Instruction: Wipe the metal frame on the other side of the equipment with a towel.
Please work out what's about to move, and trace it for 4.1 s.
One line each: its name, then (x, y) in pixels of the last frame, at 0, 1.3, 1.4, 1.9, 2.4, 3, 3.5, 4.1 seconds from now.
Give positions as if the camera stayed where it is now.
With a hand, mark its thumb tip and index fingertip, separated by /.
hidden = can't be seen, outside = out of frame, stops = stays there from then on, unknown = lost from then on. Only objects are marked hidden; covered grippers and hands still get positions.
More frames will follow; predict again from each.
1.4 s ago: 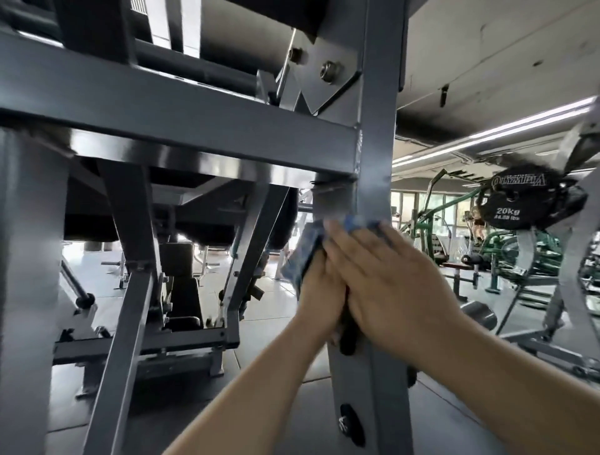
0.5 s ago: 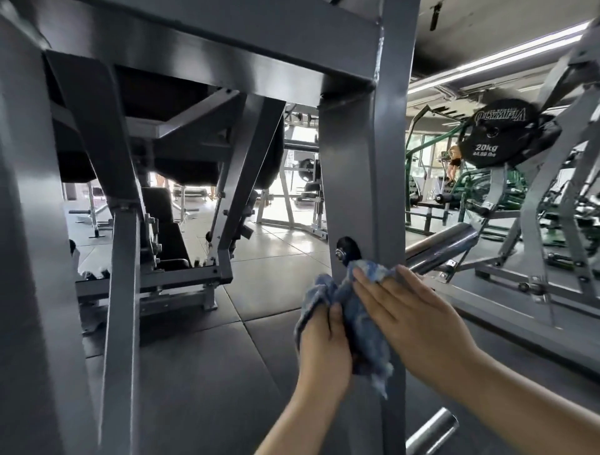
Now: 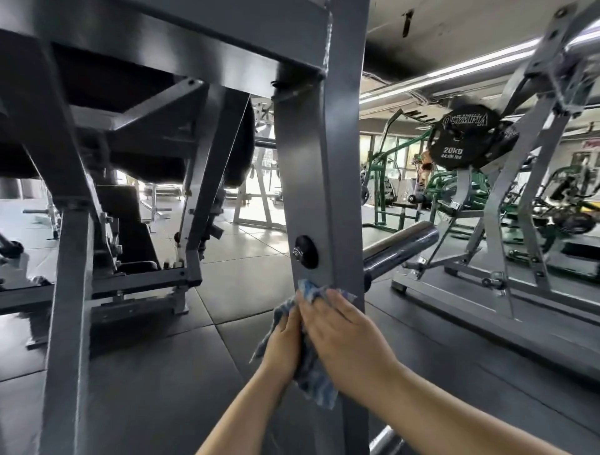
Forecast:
blue patterned towel: (307, 342) (321, 427) (325, 405) outside outside outside outside outside
left hand: (300, 302)/(313, 301) (324, 400)/(331, 396) (323, 397)/(340, 398) (330, 449)/outside (317, 435)/(344, 442) outside outside outside
right hand: (308, 326)/(312, 327) (350, 445)/(339, 408) (361, 447)/(342, 404) outside outside outside outside outside

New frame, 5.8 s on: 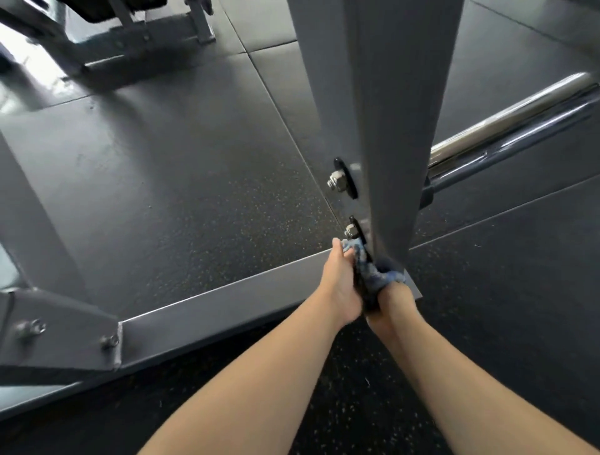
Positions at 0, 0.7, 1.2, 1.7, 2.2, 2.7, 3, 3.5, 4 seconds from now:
blue patterned towel: (369, 270) (242, 299) (253, 315) (256, 301) (312, 262) (284, 279) (236, 291) (276, 288) (314, 268)
left hand: (338, 236)/(377, 243) (196, 284)/(199, 288) (233, 312)/(199, 274) (261, 315)/(241, 274) (312, 298)/(303, 244) (285, 315)/(271, 271) (228, 356)/(217, 283) (242, 327)/(239, 273) (216, 340)/(217, 279)
right hand: (371, 284)/(365, 280) (294, 261)/(302, 258) (285, 273)/(302, 293) (273, 310)/(259, 280) (315, 270)/(310, 245) (286, 318)/(282, 273) (243, 332)/(230, 286) (273, 336)/(282, 284) (308, 273)/(323, 263)

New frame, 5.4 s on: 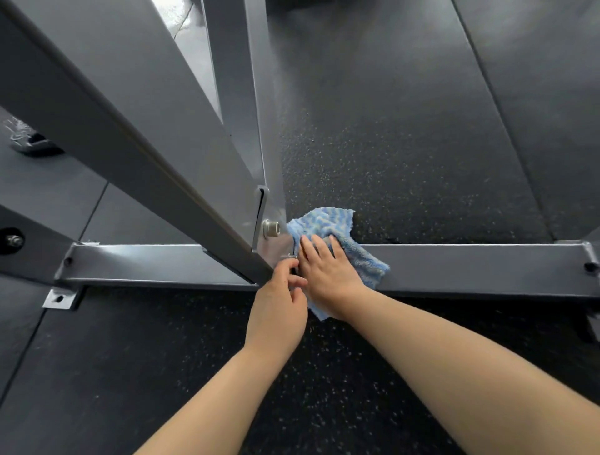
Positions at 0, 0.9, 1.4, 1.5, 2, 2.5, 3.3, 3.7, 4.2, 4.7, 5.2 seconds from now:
blue patterned towel: (333, 249) (340, 250) (535, 271) (533, 270) (272, 371) (134, 201) (217, 262) (214, 262) (132, 264) (99, 257) (100, 268)
left hand: (295, 283)/(299, 255) (311, 290)/(314, 263) (343, 314)/(352, 297) (320, 333)/(330, 316) (209, 337)/(214, 327) (135, 238)/(137, 245) (192, 264)/(198, 232) (199, 266)/(200, 235) (113, 302)/(110, 264) (31, 299)/(34, 276) (39, 293)/(41, 272)
right hand: (299, 269)/(300, 235) (323, 271)/(321, 262) (531, 323)/(532, 274) (484, 312)/(509, 279) (259, 321)/(261, 330) (114, 218)/(143, 176) (220, 244)/(244, 243) (222, 246)/(234, 247) (136, 245)/(157, 241) (84, 288)/(93, 257) (93, 281)/(92, 244)

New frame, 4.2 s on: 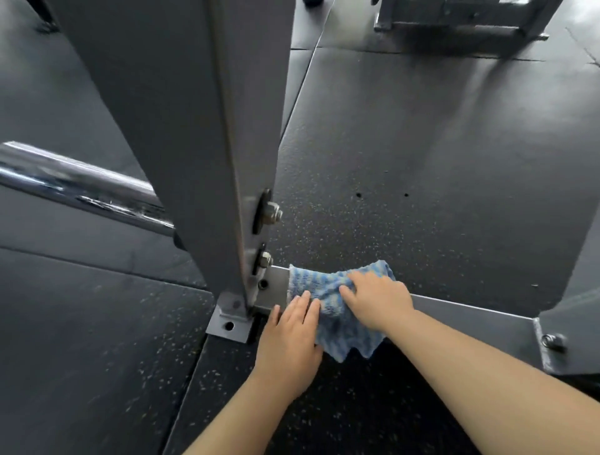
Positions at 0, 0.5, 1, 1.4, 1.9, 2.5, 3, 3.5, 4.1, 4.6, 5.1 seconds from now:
blue patterned towel: (337, 305) (284, 285) (288, 300) (292, 299) (477, 349) (480, 347) (476, 332) (582, 352) (591, 285) (518, 298) hidden
left hand: (327, 353)/(315, 301) (253, 337)/(250, 305) (255, 329)/(250, 299) (262, 324)/(264, 301) (393, 320)/(394, 297) (388, 323)/(390, 300) (426, 343)/(427, 317) (499, 351)/(493, 307) (494, 301)/(493, 270) (332, 283)/(341, 261) unknown
right hand: (344, 283)/(351, 278) (266, 321)/(272, 282) (278, 314)/(280, 268) (281, 305)/(278, 266) (510, 368)/(495, 325) (490, 359)/(475, 290) (489, 350)/(490, 290) (548, 357)/(533, 329) (586, 347)/(555, 323) (466, 262)/(506, 305) unknown

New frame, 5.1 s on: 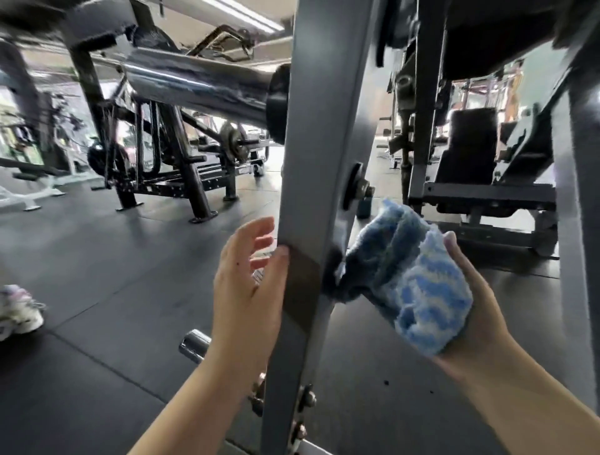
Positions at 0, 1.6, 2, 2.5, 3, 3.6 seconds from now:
blue patterned towel: (408, 277) outside outside (384, 78) (378, 42) (356, 135)
right hand: (476, 248)/(396, 238) outside outside (375, 67)/(344, 41) (363, 66)/(349, 47) (347, 149)/(311, 140)

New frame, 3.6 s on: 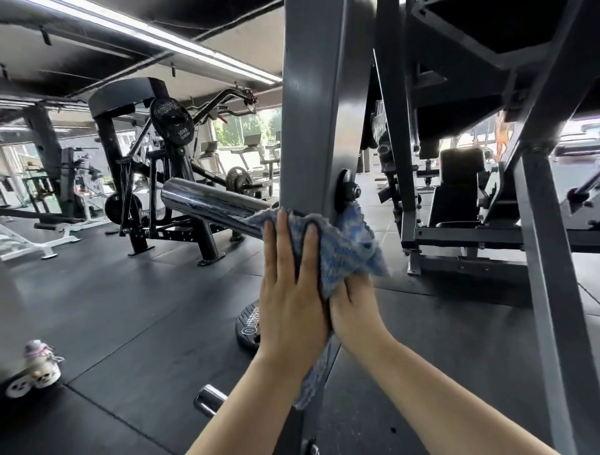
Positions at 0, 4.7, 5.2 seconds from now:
blue patterned towel: (328, 263) outside outside
left hand: (323, 267)/(308, 216) outside/(274, 448) outside
right hand: (323, 270)/(299, 257) outside outside

